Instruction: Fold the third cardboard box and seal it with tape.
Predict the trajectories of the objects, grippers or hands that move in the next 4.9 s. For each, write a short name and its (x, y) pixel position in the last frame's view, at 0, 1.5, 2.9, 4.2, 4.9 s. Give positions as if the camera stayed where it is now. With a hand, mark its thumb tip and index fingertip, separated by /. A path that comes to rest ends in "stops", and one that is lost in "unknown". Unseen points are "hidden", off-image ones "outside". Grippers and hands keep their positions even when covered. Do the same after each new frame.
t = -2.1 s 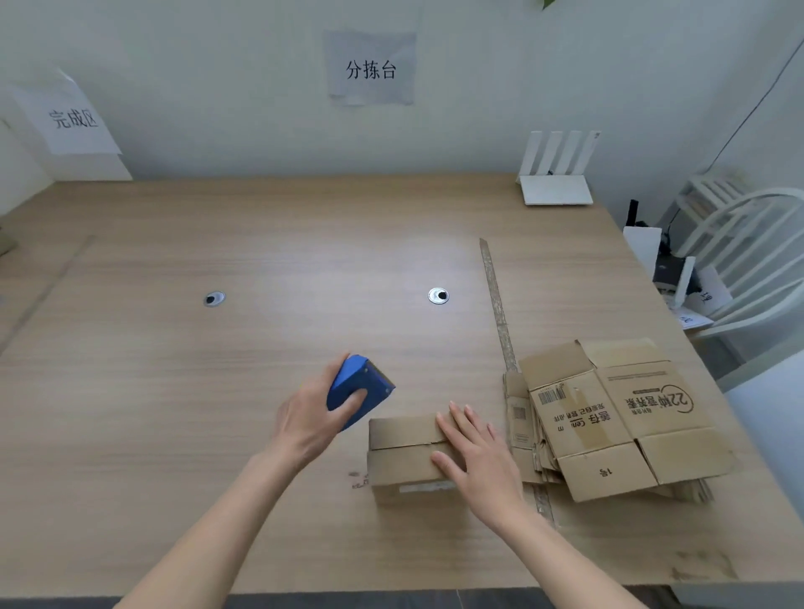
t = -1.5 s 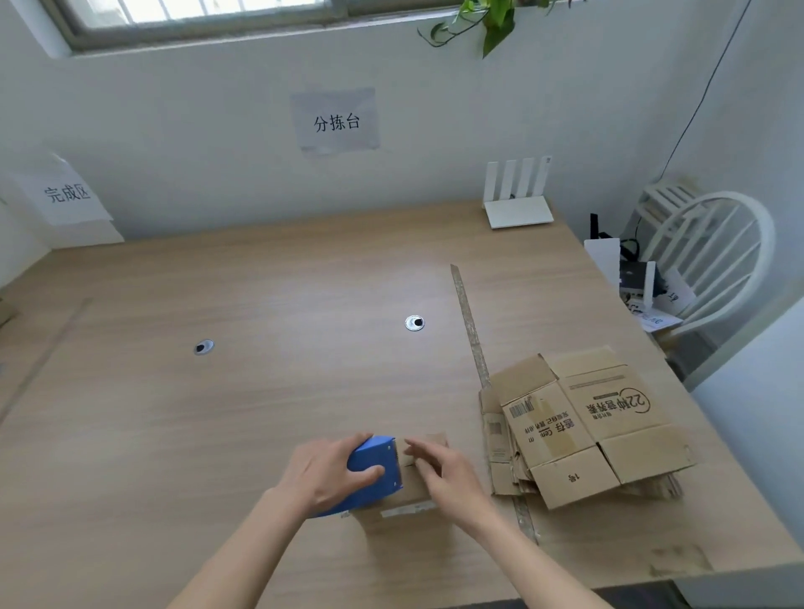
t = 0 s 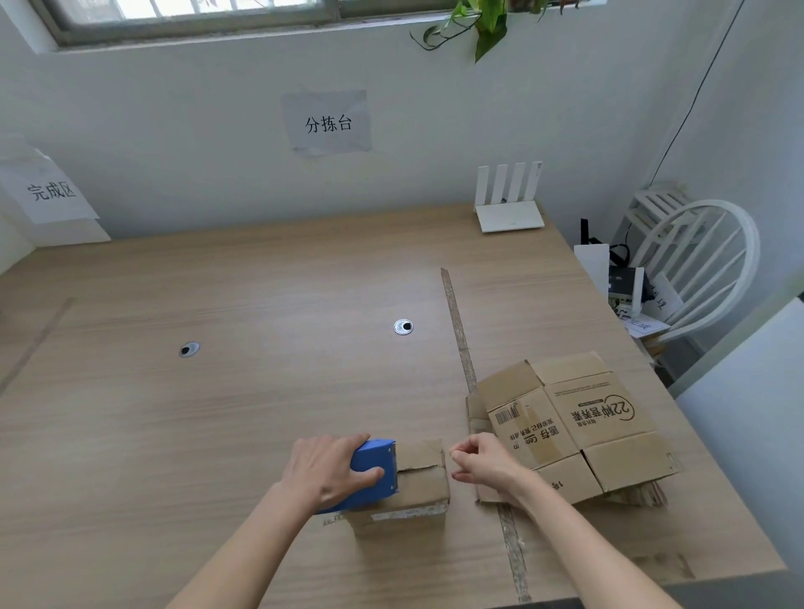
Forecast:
blue tape dispenser with yellow roll: (352, 477) (302, 483) (306, 499) (303, 495) (284, 429)
small plain cardboard box: (401, 485) (400, 480) (406, 484) (386, 459) (384, 465)
left hand: (378, 462)/(367, 440) (337, 465)/(328, 452) (324, 513)/(317, 471) (335, 504)/(313, 467) (301, 423)/(296, 395)
right hand: (453, 457)/(455, 460) (422, 502)/(411, 427) (427, 504)/(415, 430) (374, 517)/(385, 441) (350, 416)/(352, 394)

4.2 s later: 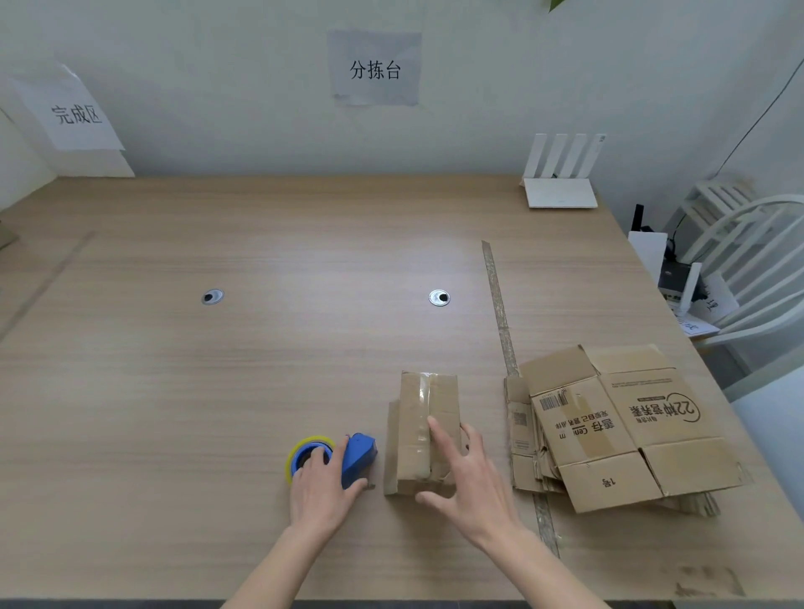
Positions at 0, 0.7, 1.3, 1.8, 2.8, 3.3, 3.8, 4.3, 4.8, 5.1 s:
blue tape dispenser with yellow roll: (332, 461) (323, 389) (306, 343) (314, 468) (351, 465) (354, 454) (333, 444) (345, 445) (336, 456) (331, 461)
small plain cardboard box: (426, 433) (425, 440) (425, 440) (425, 440) (425, 440) (418, 414) (410, 407) stops
left hand: (365, 474)/(343, 433) (349, 385)/(343, 353) (345, 339)/(345, 298) (359, 442)/(352, 430) (379, 449)/(366, 437) (382, 438)/(372, 425) (365, 428)/(355, 416) (373, 433)/(341, 434) (364, 444)/(349, 428) (355, 449)/(343, 428)
right hand: (414, 494)/(433, 414) (404, 383)/(402, 360) (398, 323)/(385, 327) (487, 462)/(488, 473) (448, 470)/(454, 459) (393, 455)/(456, 397) (390, 442)/(448, 390) (390, 441)/(450, 390) (391, 445)/(451, 395) (389, 448)/(456, 392)

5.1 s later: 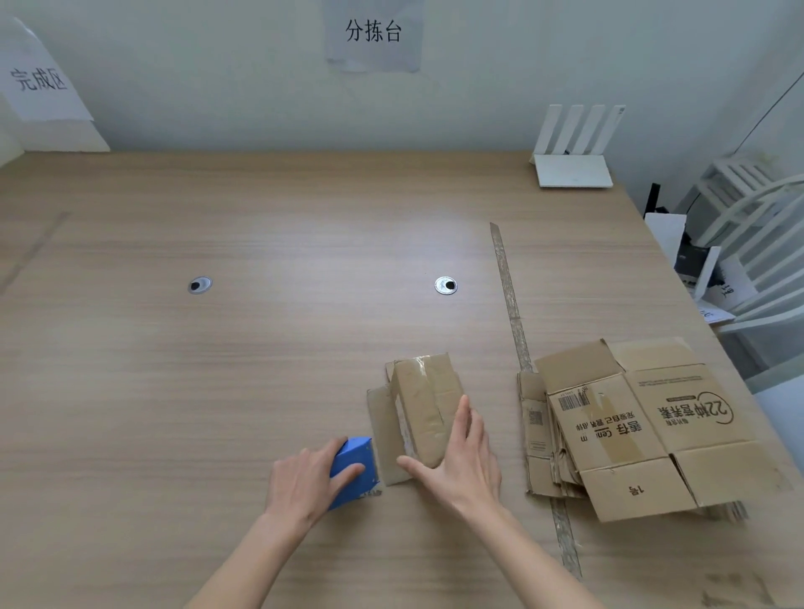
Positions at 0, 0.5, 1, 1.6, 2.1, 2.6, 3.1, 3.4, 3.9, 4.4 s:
blue tape dispenser with yellow roll: (335, 475) (310, 462) (307, 468) (307, 468) (314, 473) (344, 409) (342, 390) (346, 449) (329, 515) (338, 515)
small plain cardboard box: (425, 412) (448, 470) (460, 463) (450, 467) (447, 485) stops
left hand: (361, 457)/(346, 433) (337, 478)/(325, 440) (454, 453)/(439, 409) (430, 460)/(413, 417) (340, 468)/(326, 436) (377, 396)/(368, 347) (377, 388)/(378, 326) (382, 420)/(380, 368) (374, 484)/(365, 452) (381, 491)/(370, 461)
right hand: (399, 458)/(472, 393) (513, 453)/(449, 402) (477, 454)/(505, 409) (465, 444)/(465, 405) (496, 453)/(495, 417) (410, 381)/(394, 361) (413, 359)/(400, 349) (425, 405)/(421, 408) (511, 497)/(506, 498) (503, 505)/(498, 506)

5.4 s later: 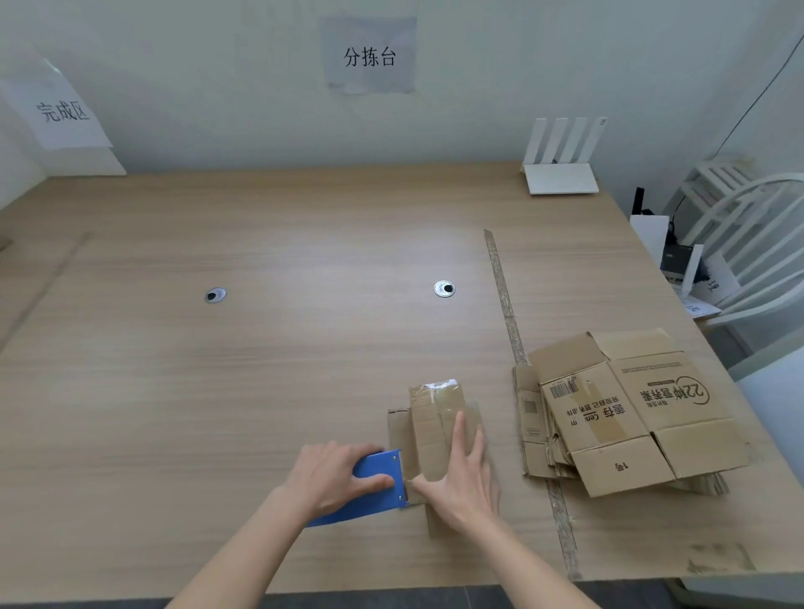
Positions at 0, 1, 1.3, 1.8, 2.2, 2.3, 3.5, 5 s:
blue tape dispenser with yellow roll: (357, 488) (332, 467) stops
small plain cardboard box: (438, 450) (441, 445) (442, 451) (453, 319) (366, 180) (301, 169) outside outside
left hand: (391, 472)/(383, 445) (368, 504)/(350, 460) (400, 452)/(378, 442) (391, 307)/(427, 331) (377, 195)/(291, 177) (311, 216)/(231, 163) outside outside
right hand: (416, 476)/(467, 408) (412, 478)/(471, 413) (456, 433)/(478, 402) (506, 293)/(483, 306) (449, 196)/(451, 155) (412, 195)/(437, 69) outside outside

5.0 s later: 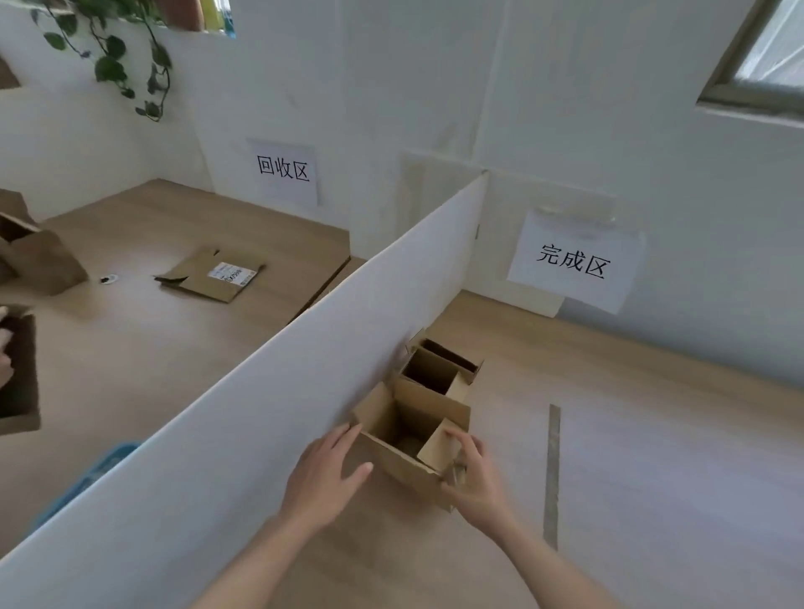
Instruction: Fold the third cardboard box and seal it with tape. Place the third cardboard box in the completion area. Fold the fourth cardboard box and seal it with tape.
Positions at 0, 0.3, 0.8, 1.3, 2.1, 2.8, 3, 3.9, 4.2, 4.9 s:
small plain cardboard box: (412, 439) (411, 428) (412, 418) stops
left hand: (369, 458)/(357, 420) (366, 455)/(355, 416) (430, 442)/(414, 393) outside unknown
right hand: (438, 485)/(445, 432) (442, 477)/(441, 426) (511, 454)/(523, 408) outside unknown

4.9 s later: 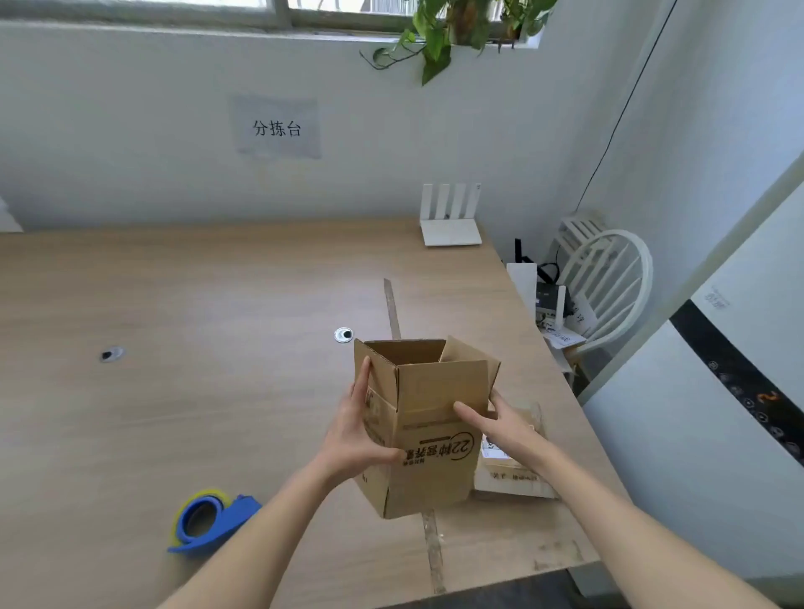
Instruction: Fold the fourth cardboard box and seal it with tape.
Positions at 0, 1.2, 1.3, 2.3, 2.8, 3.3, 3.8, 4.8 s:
cardboard box with printed 22 logo: (423, 427) (327, 509) (332, 510) (328, 503) (320, 508) (318, 508) (316, 512) (317, 502)
left hand: (404, 458)/(370, 362) (272, 499)/(258, 465) (274, 509)/(270, 468) (276, 519)/(272, 474) (271, 514)/(256, 479) (272, 521)/(248, 472) (283, 555)/(270, 473) (301, 515)/(278, 477)
right hand: (453, 405)/(467, 384) (351, 511)/(367, 491) (346, 480)/(385, 469) (352, 413)/(382, 455) (338, 489)/(339, 443) (319, 504)/(341, 423) (314, 554)/(343, 418) (321, 538)/(335, 472)

